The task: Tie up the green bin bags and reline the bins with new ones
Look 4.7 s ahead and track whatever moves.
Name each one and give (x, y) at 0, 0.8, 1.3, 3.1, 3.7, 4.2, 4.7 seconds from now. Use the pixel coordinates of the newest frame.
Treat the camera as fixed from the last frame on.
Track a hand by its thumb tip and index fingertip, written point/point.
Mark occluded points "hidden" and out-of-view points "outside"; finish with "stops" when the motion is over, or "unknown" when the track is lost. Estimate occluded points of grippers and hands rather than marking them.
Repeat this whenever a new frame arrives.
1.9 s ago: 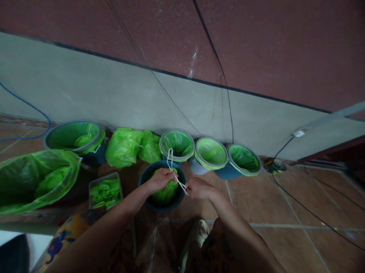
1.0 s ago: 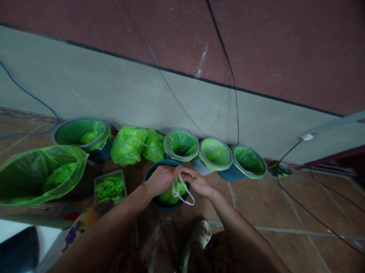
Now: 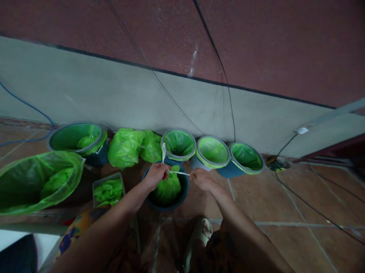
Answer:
left hand: (168, 167)/(167, 173) (180, 169)/(177, 174) (177, 177)/(177, 176) (173, 176)/(174, 179) (181, 182)/(181, 165) (172, 166)/(174, 172) (180, 181)/(182, 168)
right hand: (192, 178)/(190, 182) (178, 171)/(180, 175) (180, 178)/(179, 180) (180, 186)/(172, 166) (183, 162)/(180, 168) (177, 178)/(176, 160) (187, 162)/(184, 160)

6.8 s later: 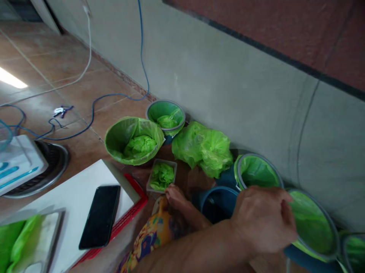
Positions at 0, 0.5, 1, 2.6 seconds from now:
new empty green bin bag: (163, 176) (160, 172) (210, 176) outside
left hand: (294, 210)/(297, 204) (283, 197)/(290, 194) (314, 209)/(280, 155) outside/(311, 260)

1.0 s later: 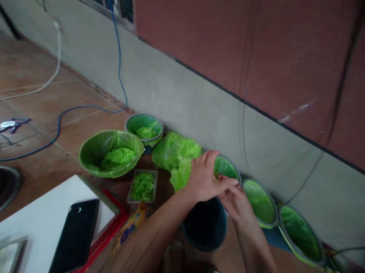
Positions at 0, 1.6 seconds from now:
new empty green bin bag: (181, 174) (265, 265)
left hand: (237, 182)/(221, 153) (256, 238)/(253, 224)
right hand: (224, 180)/(216, 178) (305, 241)/(296, 227)

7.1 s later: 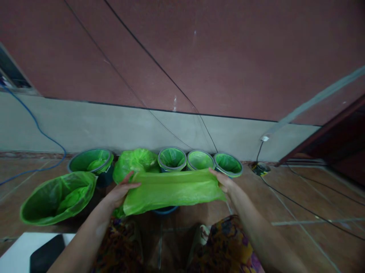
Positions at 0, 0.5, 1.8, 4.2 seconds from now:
left hand: (141, 184)/(137, 173) (135, 186)/(137, 182) (128, 185)/(129, 182) (167, 177)/(165, 186)
right hand: (207, 171)/(205, 173) (213, 184)/(210, 169) (212, 178)/(209, 176) (174, 188)/(174, 186)

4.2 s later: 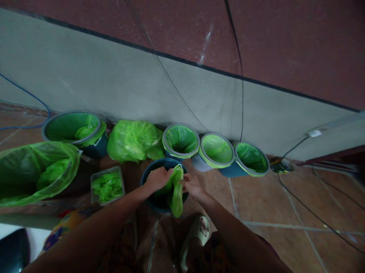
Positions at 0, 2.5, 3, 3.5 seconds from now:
new empty green bin bag: (175, 190) (168, 202) (173, 198) (173, 193)
right hand: (180, 183)/(180, 180) (178, 178)/(176, 179) (179, 172)/(177, 172) (185, 169)/(187, 173)

